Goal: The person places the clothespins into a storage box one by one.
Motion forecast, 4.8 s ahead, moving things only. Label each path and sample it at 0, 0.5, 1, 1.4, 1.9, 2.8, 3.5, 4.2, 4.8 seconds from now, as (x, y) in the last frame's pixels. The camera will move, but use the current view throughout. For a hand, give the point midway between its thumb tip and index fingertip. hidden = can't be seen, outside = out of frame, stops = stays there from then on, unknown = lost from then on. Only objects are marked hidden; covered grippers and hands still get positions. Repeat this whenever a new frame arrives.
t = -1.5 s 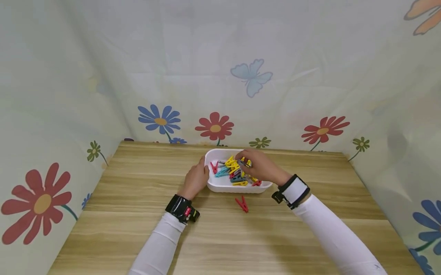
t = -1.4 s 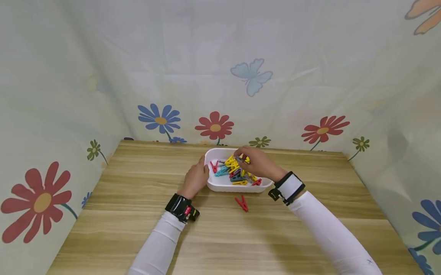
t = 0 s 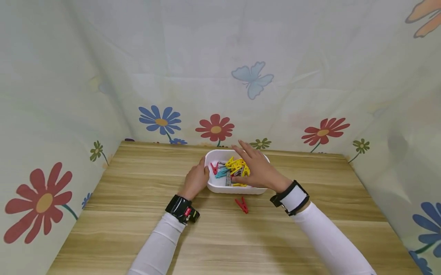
red clothespin: (243, 205) (243, 205) (243, 205) (243, 205) (243, 205) (242, 206) (246, 195) (250, 182) (240, 167)
right hand: (236, 162) (244, 188) (246, 215) (247, 215) (247, 215) (247, 214) (247, 217) (250, 186) (239, 169)

